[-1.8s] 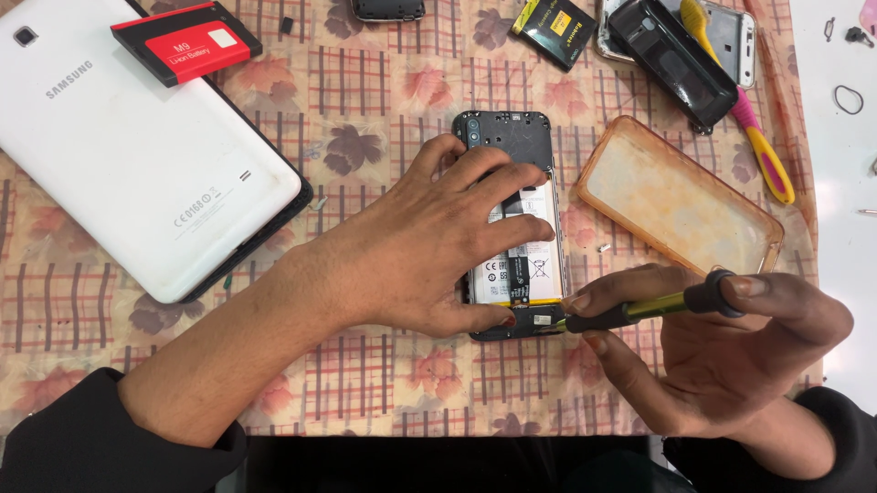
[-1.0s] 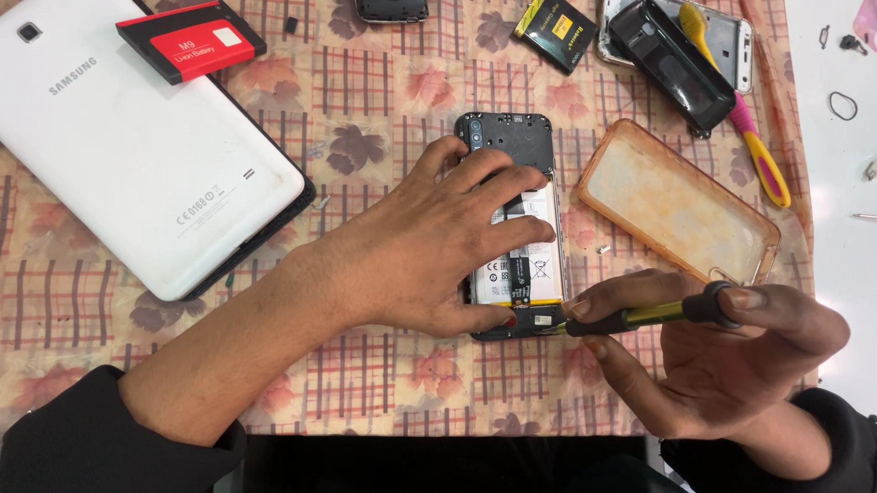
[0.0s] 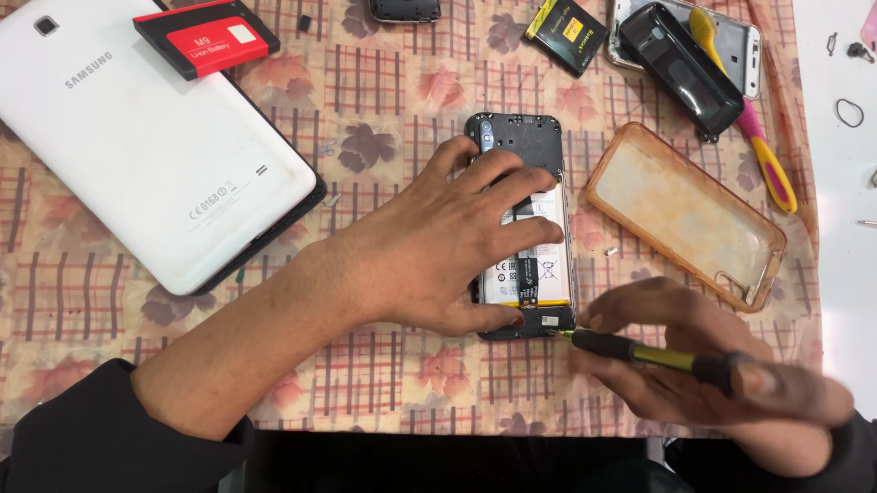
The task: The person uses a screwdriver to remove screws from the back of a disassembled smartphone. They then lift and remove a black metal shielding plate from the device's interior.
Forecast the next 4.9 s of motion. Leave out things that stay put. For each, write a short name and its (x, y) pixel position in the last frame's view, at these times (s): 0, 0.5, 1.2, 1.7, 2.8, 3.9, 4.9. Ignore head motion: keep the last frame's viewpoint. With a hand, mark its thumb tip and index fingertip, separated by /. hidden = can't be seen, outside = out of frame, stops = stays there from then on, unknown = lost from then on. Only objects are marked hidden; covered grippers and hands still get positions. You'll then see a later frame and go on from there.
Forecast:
black and yellow-green screwdriver: (658, 356) (647, 357) (675, 334) (691, 344) (665, 345) (623, 365) (607, 314)
left hand: (503, 324)/(548, 231) (507, 327)/(552, 232) (507, 326)/(553, 232) (508, 327)/(554, 232) (511, 325)/(549, 236) (511, 174)/(526, 148) (507, 164)/(519, 154)
right hand: (685, 363)/(614, 339) (643, 373)/(591, 349) (750, 328)/(620, 329) (757, 332)/(618, 328) (754, 335)/(601, 336) (636, 383)/(580, 329) (559, 344)/(597, 325)

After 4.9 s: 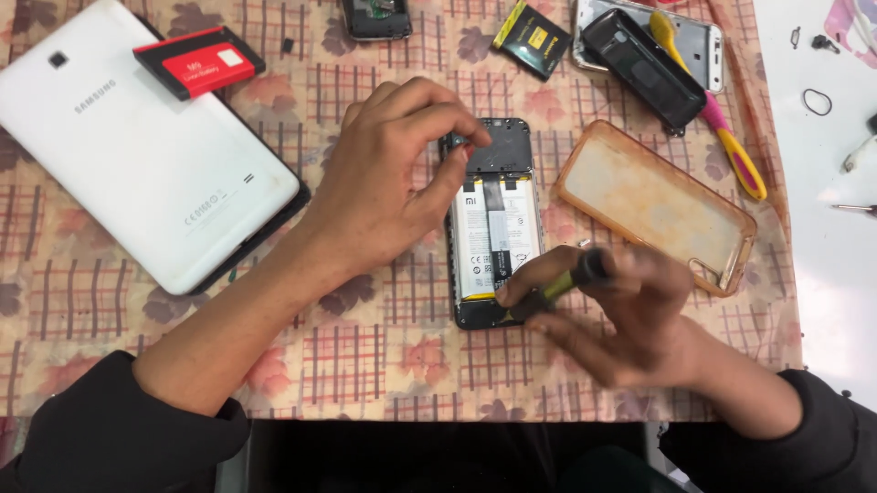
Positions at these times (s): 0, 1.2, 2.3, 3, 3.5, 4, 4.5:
black and yellow-green screwdriver: (554, 289) (632, 270) (619, 293) (631, 286) (638, 268) (628, 269) (637, 264)
left hand: (463, 159)/(473, 149) (464, 183)/(470, 153) (462, 184)/(466, 154) (464, 186)/(472, 156) (471, 182)/(474, 164) stops
right hand: (518, 323)/(536, 296) (591, 297)/(702, 229) (583, 321)/(673, 267) (610, 315)/(684, 255) (624, 298)/(697, 228) (606, 300)/(691, 235) (615, 302)/(701, 230)

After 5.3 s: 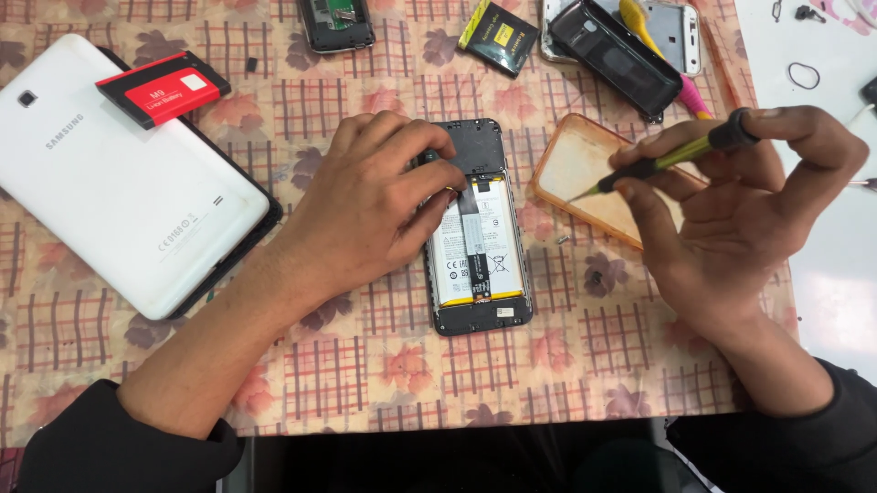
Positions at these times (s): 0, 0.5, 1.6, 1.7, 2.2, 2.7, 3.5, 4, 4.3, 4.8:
black and yellow-green screwdriver: (674, 157) (645, 210) (570, 290) (584, 306) (579, 310) (562, 330) (562, 328) (552, 316) (567, 308) (560, 309)
opened smartphone with exposed battery: (471, 227) (471, 227) (475, 235) (483, 235) (483, 238) stops
left hand: (448, 202)/(448, 187) (447, 205)/(448, 189) (477, 310)/(473, 180) (484, 310)/(475, 179) (479, 247)/(466, 175) (481, 245)/(470, 176) stops
right hand: (645, 179)/(749, 130) (613, 237)/(717, 155) (565, 339)/(625, 253) (597, 348)/(625, 272) (651, 303)/(588, 305) (558, 376)/(580, 321) (566, 363)/(618, 293) (550, 347)/(606, 284) (570, 337)/(626, 267) (563, 339)/(611, 264)

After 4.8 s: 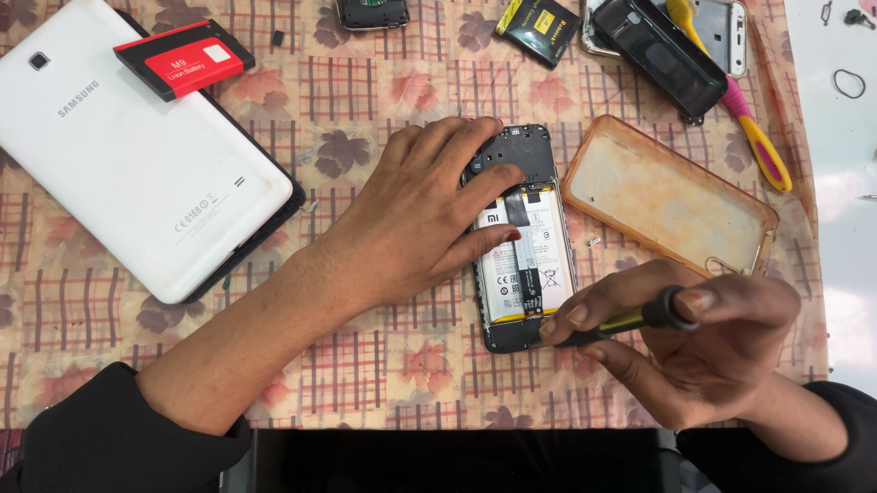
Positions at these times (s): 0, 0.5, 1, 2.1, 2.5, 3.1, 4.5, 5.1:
black and yellow-green screwdriver: (619, 323) (623, 321) (623, 322) (467, 459) (467, 459) hidden (682, 337) (647, 334)
opened smartphone with exposed battery: (521, 238) (520, 238) (520, 239) (524, 221) (537, 225) (546, 247) stops
left hand: (511, 244)/(512, 172) (510, 244)/(509, 173) (509, 246)/(508, 174) (509, 231)/(509, 156) (521, 209)/(512, 154) (517, 239)/(522, 183) (520, 238)/(522, 198) (521, 243)/(527, 208)
right hand: (602, 348)/(676, 280) (606, 344)/(685, 279) (607, 348)/(687, 283) (553, 358)/(549, 349) (600, 491)/(577, 465) (499, 456)/(475, 442) (609, 353)/(711, 269) (588, 351)/(682, 277)

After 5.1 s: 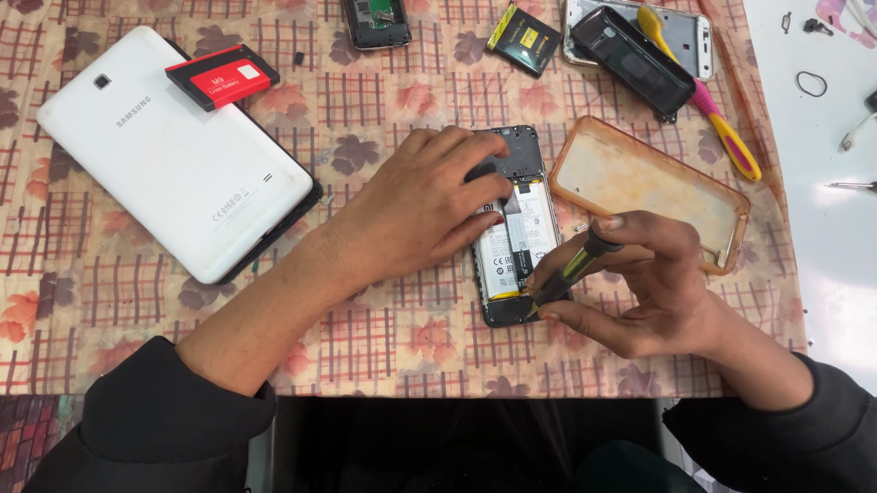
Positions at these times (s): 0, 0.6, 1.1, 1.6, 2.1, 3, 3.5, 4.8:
black and yellow-green screwdriver: (571, 268) (630, 233) (652, 236) (674, 227) (738, 177) (651, 204) (550, 282) (568, 298)
left hand: (495, 223)/(498, 193) (515, 325)/(530, 310) (523, 319)/(528, 318) (523, 321)/(532, 309) (546, 282)/(551, 259) (533, 163)/(532, 132) (514, 164)/(520, 153) (476, 332)/(487, 317)
right hand: (550, 309)/(601, 226) (589, 293)/(666, 168) (600, 302)/(685, 170) (612, 294)/(712, 155) (648, 219)/(835, 91) (585, 231)/(719, 131) (520, 324)/(582, 244) (574, 314)/(645, 279)

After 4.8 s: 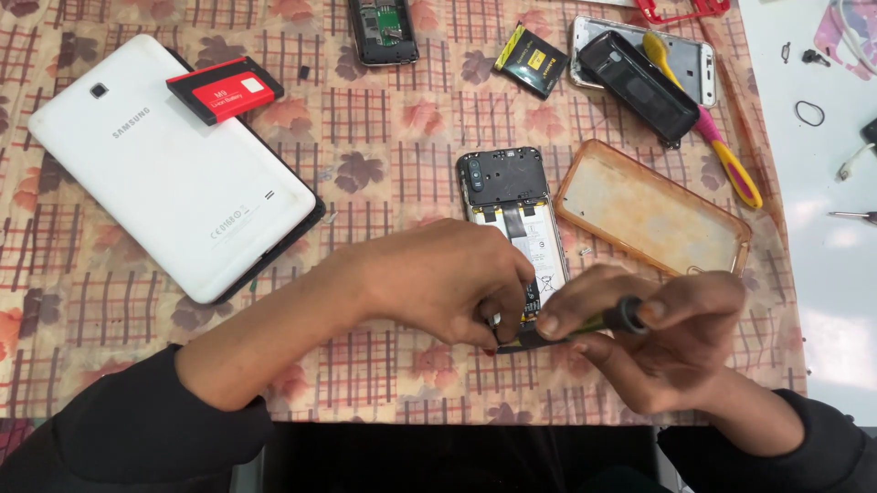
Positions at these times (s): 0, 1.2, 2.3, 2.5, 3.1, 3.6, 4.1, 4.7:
black and yellow-green screwdriver: (582, 326) (649, 233) (649, 271) (680, 290) (775, 257) (743, 204) (615, 243) (589, 281)
left hand: (483, 354)/(494, 339) (511, 341)/(499, 325) (569, 280)/(574, 280) (572, 289)/(576, 280) (574, 309)/(602, 272) (537, 351)/(574, 252) (508, 379)/(564, 309) (504, 376)/(560, 285)
right hand: (583, 339)/(656, 307) (640, 245)/(728, 187) (564, 295)/(578, 273) (569, 281)/(589, 269) (663, 232)/(663, 231) (720, 209)/(686, 192) (603, 276)/(633, 200) (569, 321)/(651, 256)

